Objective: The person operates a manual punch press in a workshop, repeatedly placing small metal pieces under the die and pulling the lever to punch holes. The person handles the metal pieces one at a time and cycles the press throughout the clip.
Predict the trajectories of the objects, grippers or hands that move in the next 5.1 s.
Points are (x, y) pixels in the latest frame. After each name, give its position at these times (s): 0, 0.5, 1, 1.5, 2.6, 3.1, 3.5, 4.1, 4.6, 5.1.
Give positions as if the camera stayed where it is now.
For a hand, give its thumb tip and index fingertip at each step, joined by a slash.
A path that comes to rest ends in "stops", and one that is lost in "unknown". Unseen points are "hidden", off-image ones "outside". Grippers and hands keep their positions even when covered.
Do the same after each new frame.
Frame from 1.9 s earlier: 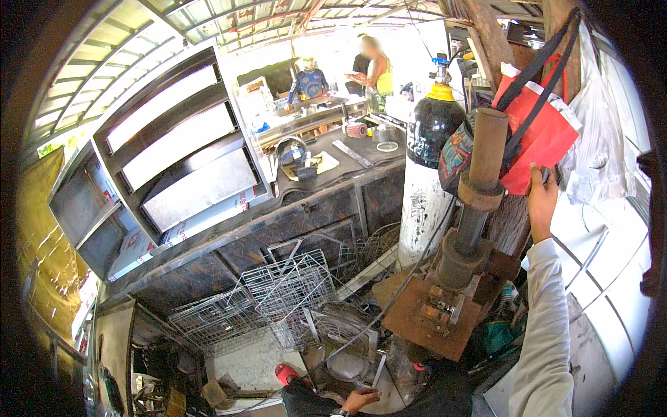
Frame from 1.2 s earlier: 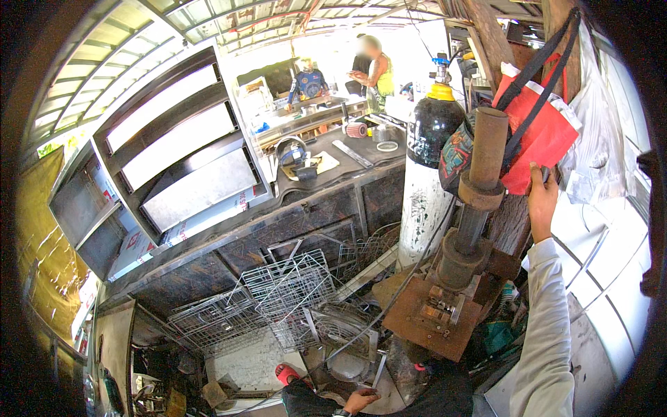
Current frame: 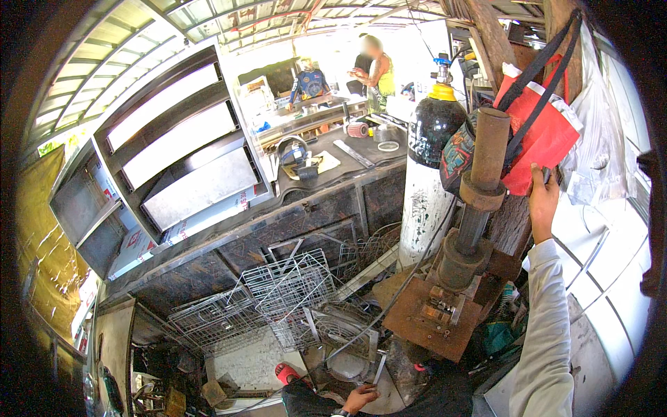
left hand: (375, 390)/(375, 385) (373, 390)/(371, 388) (371, 387)/(366, 386) (371, 388)/(367, 389) (370, 385)/(364, 388) (367, 383)/(360, 386) (367, 384)/(361, 384) (364, 385)/(359, 389) (366, 385)/(358, 387) (362, 384)/(354, 385)

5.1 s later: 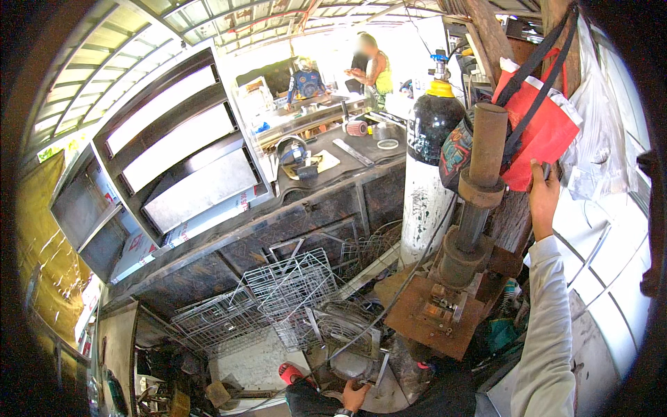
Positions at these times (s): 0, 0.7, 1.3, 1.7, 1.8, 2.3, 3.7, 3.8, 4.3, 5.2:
left hand: (368, 382)/(359, 383) (373, 384)/(368, 386) outside/(432, 412) outside/(431, 415) outside/(431, 416) (428, 412)/(428, 403) (389, 388)/(387, 386) (389, 386)/(388, 381) (390, 390)/(390, 385) (393, 394)/(393, 389)

